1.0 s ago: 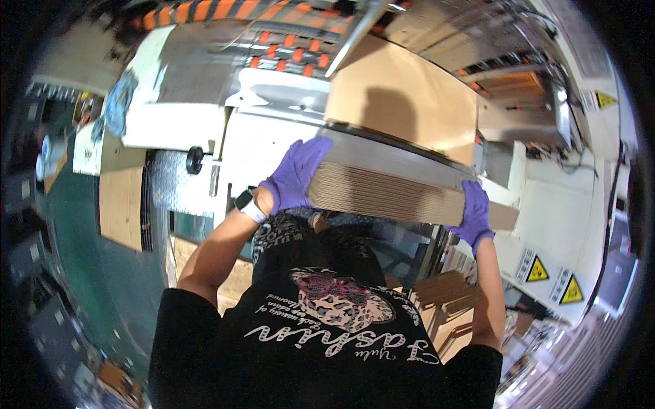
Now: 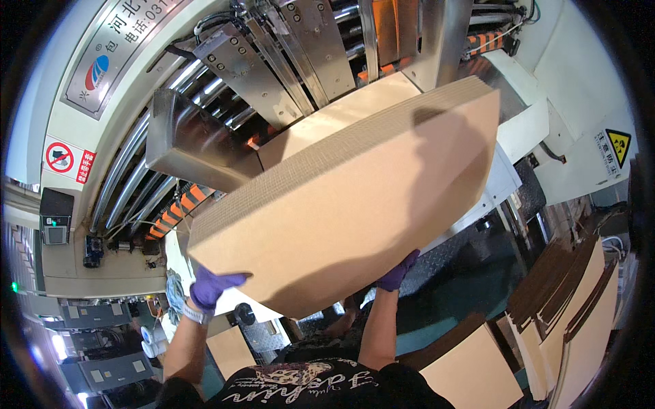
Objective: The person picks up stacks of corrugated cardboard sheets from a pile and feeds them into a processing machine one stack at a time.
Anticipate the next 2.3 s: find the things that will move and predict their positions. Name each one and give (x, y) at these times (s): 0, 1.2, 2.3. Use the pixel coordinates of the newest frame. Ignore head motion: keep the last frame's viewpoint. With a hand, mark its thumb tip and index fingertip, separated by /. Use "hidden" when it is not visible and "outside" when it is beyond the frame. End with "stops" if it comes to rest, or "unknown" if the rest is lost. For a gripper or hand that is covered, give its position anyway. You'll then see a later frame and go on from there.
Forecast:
stack of brown corrugated cardboard sheets: (348, 196) (346, 143) (357, 144)
left hand: (236, 273)/(233, 251) (291, 299)/(292, 291) (314, 247)/(316, 245)
right hand: (415, 249)/(402, 231) (362, 177)/(364, 187) (418, 168)/(416, 164)

